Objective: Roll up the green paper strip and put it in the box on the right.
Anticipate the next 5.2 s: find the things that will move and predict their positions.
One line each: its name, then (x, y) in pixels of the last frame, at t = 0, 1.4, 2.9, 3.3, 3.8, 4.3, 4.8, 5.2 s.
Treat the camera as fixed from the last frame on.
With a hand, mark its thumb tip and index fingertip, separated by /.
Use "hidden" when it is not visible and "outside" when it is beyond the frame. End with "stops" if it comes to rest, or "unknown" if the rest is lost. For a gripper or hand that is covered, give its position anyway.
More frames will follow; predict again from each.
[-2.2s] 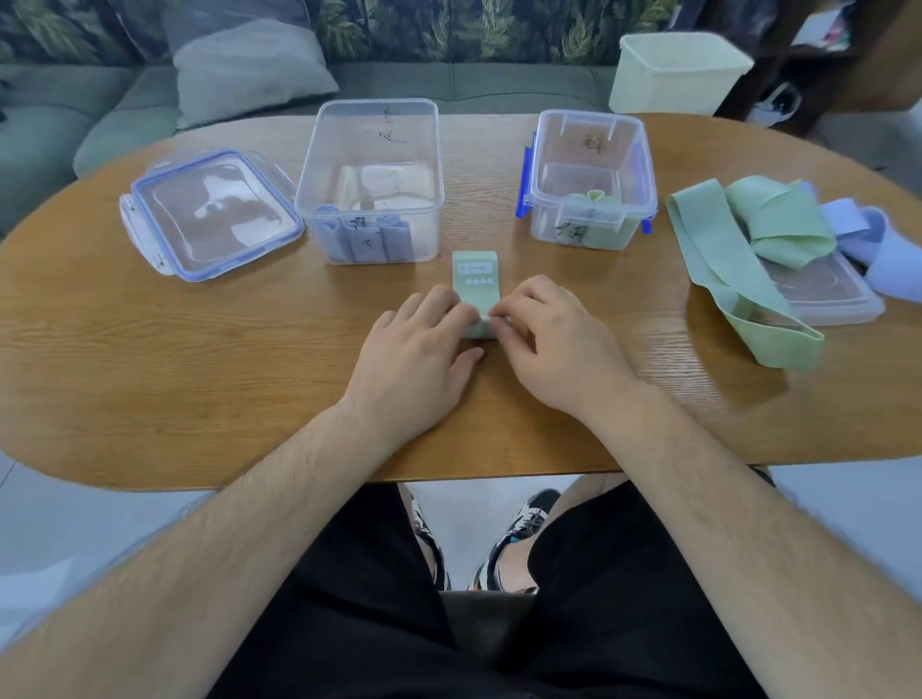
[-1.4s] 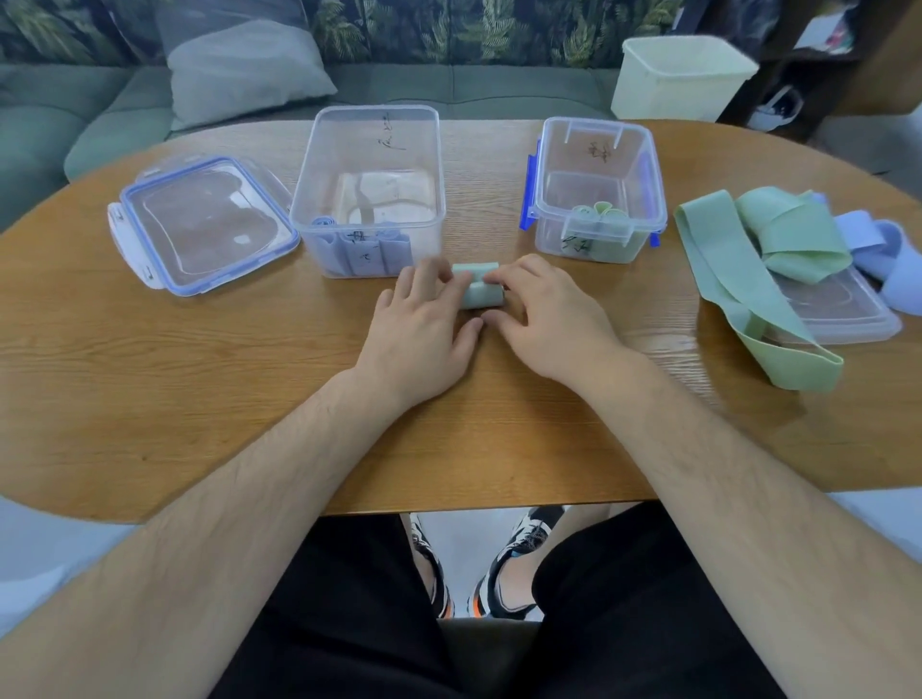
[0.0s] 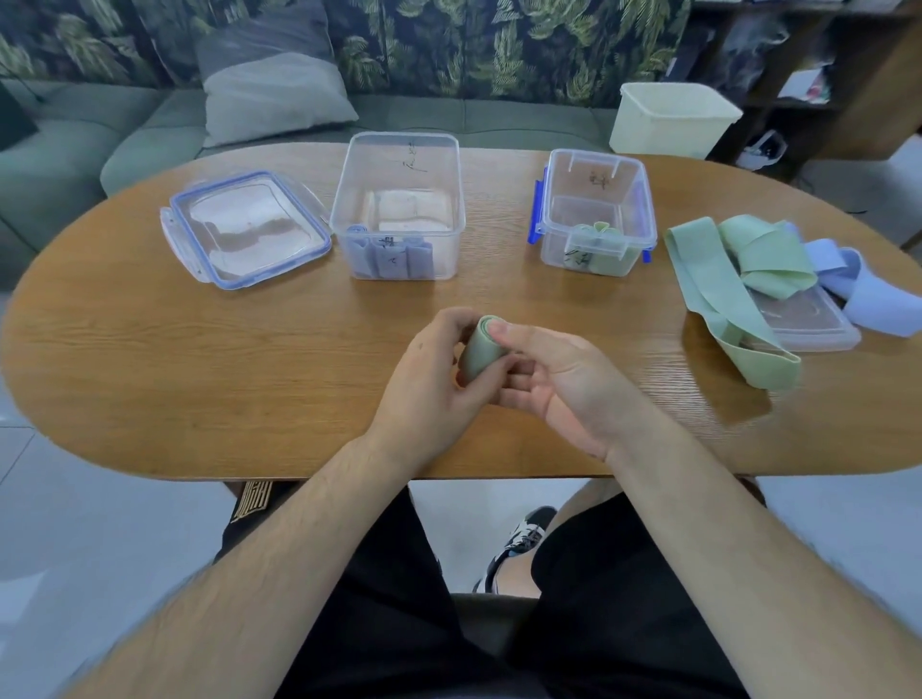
light green strip: (480, 350) (600, 300) (561, 221) stops
left hand: (505, 359)/(487, 323) (611, 318)/(606, 286) (579, 271)/(550, 220) (578, 272)/(547, 224) (578, 276)/(546, 225) (579, 277)/(548, 223) (560, 238)/(551, 219) (563, 222)/(561, 209)
right hand: (491, 330)/(470, 340) (605, 287)/(602, 289) (554, 225)/(555, 217) (557, 224)/(552, 219) (558, 223)/(550, 217) (555, 222)/(553, 227) (558, 213)/(562, 230) (586, 176)/(592, 199)

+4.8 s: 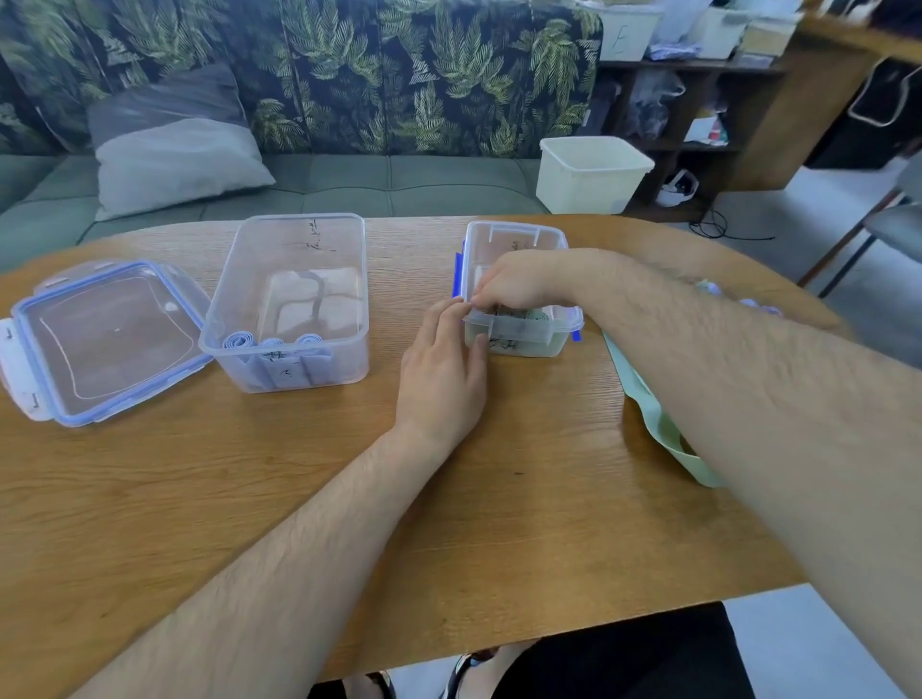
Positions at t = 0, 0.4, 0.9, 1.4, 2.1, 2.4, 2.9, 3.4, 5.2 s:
light green strip: (651, 408) (651, 408) (651, 408) (756, 400) (673, 518) (549, 624) (361, 549) (406, 528) (388, 458)
left hand: (478, 334)/(468, 307) (478, 318)/(476, 300) (615, 372)/(614, 384) (682, 404)/(671, 405) (596, 466)/(589, 453) (472, 483)/(501, 457) (398, 409)/(392, 375) (355, 270)/(419, 309) (432, 458)/(471, 479)
right hand: (477, 298)/(485, 313) (499, 261)/(511, 282) (632, 382)/(631, 396) (687, 424)/(685, 406) (609, 447)/(628, 431) (521, 441)/(527, 429) (455, 460)/(412, 412) (418, 340)/(435, 354) (414, 371)/(387, 371)

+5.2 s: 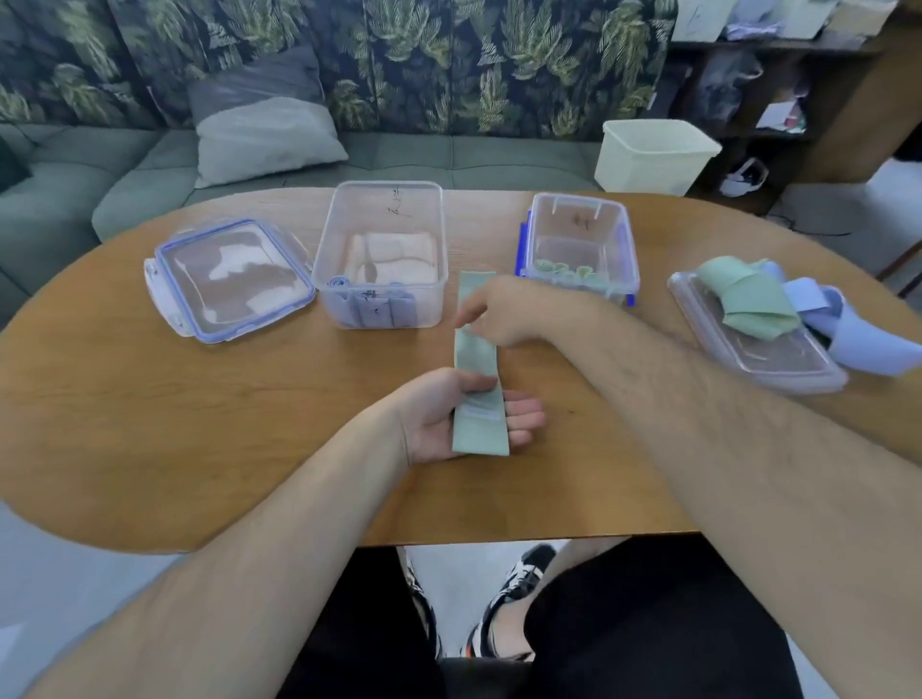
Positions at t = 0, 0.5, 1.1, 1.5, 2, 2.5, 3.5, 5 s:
light green strip: (477, 363) (480, 367) (480, 374) (479, 371) (480, 372) stops
left hand: (497, 390)/(530, 409) (507, 433)/(539, 453) (463, 386)/(450, 362) (470, 367)/(461, 335) (464, 386)/(459, 354) (463, 442)/(459, 407) (473, 491)/(469, 484) (447, 461)/(467, 460)
right hand: (484, 317)/(459, 318) (462, 360)/(456, 342) (504, 386)/(501, 349) (495, 365)/(496, 326) (504, 383)/(496, 348) (506, 442)/(498, 416) (496, 487)/(499, 484) (504, 457)/(491, 461)

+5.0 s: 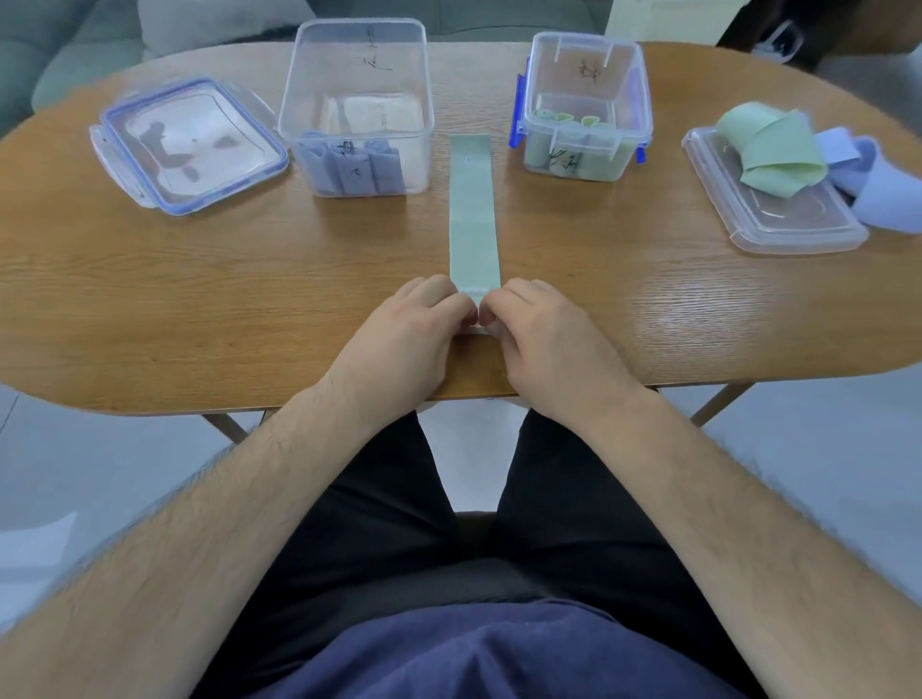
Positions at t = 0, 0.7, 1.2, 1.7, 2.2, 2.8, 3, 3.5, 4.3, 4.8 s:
left hand: (441, 325)/(462, 323) (455, 321)/(467, 330) (464, 336)/(463, 335) (465, 320)/(459, 322) (458, 304)/(464, 304) (448, 319)/(459, 316) (457, 315)/(462, 307) (458, 311)/(459, 316) (449, 309)/(456, 315) (457, 306)/(458, 311)
right hand: (500, 318)/(487, 322) (488, 334)/(488, 324) (490, 319)/(490, 325) (491, 310)/(489, 320) (506, 302)/(487, 311) (505, 320)/(495, 319) (503, 314)/(495, 311) stops

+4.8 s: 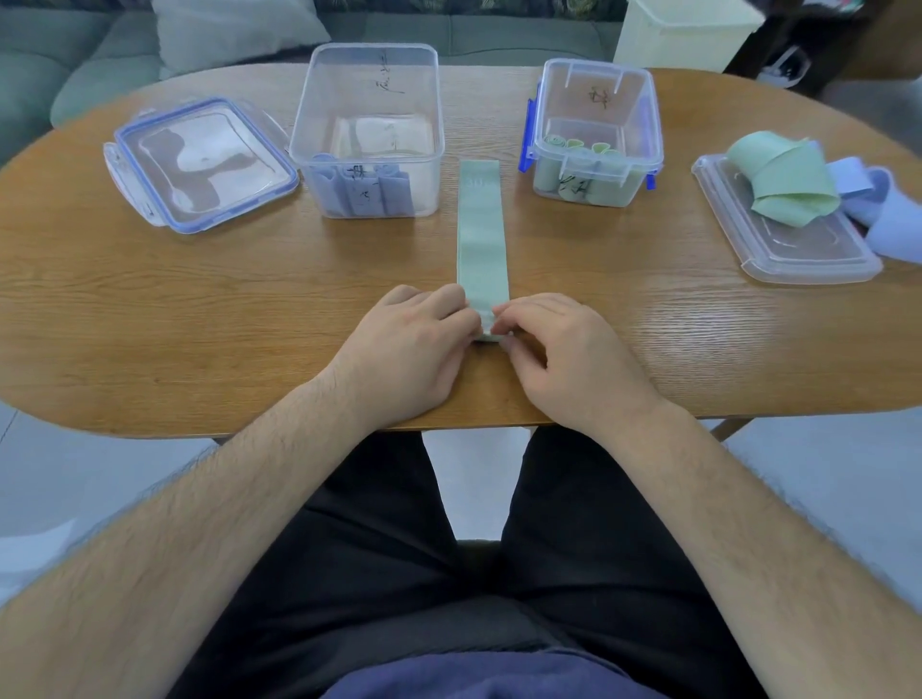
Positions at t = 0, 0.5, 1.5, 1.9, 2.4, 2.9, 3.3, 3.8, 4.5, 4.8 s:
light green strip: (483, 251) (482, 248) (483, 243) (482, 241) (482, 239) (481, 236) (482, 234) (483, 228) (482, 220) (481, 251)
left hand: (463, 333)/(465, 337) (471, 336)/(461, 331) (473, 310)/(462, 310) (475, 310)/(454, 311) (477, 308)/(462, 301) (479, 302)/(472, 280) (475, 302)/(468, 278) (475, 287)/(473, 273) (478, 264)/(474, 254) (479, 292)/(471, 286)
right hand: (511, 336)/(498, 331) (511, 322)/(498, 324) (507, 302)/(505, 310) (502, 308)/(495, 300) (501, 306)/(497, 303) (505, 287)/(491, 285) (505, 298)/(494, 283) (509, 272)/(495, 265) (498, 269)/(500, 251) (501, 302)/(505, 289)

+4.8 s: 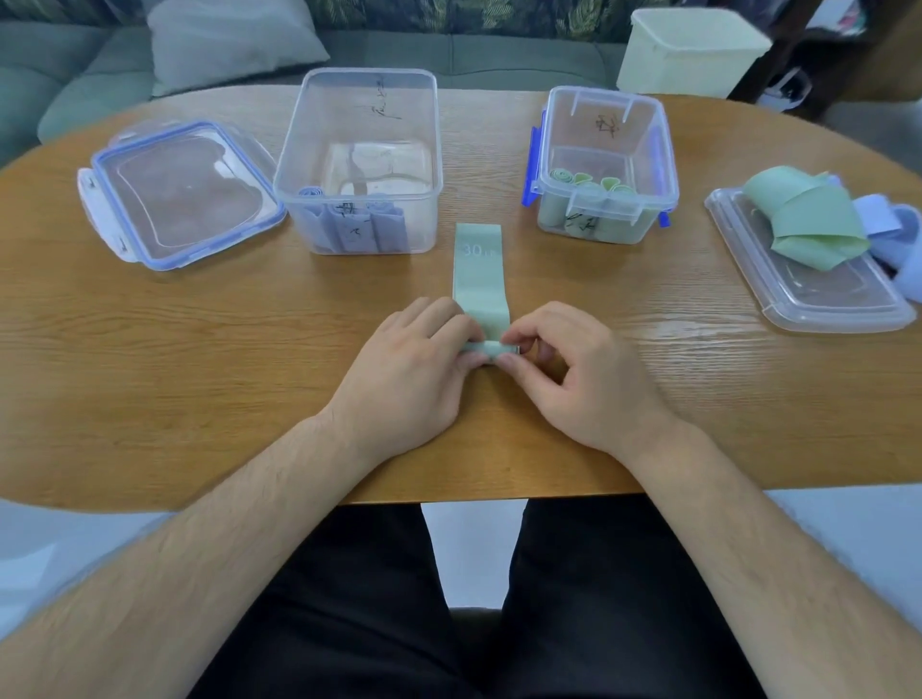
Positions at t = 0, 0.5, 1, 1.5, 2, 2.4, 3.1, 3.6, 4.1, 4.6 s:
light green strip: (481, 298) (480, 294) (480, 281) (479, 266) (491, 307) (498, 292) (481, 282) (482, 284) (483, 285) (489, 287)
left hand: (479, 344)/(470, 335) (485, 345)/(469, 329) (478, 326)/(470, 303) (480, 308)/(474, 274) (480, 325)/(474, 313) (477, 303)/(485, 282) (501, 294)/(481, 273) (501, 301)/(497, 260) (502, 298)/(497, 257) (509, 299)/(499, 256)
right hand: (504, 354)/(507, 340) (507, 327)/(504, 317) (503, 312)/(501, 296) (502, 288)/(496, 267) (507, 330)/(510, 318) (507, 305)/(508, 280) (520, 245)/(505, 279) (480, 273)/(461, 267) (478, 276)/(466, 264) (483, 280)/(470, 265)

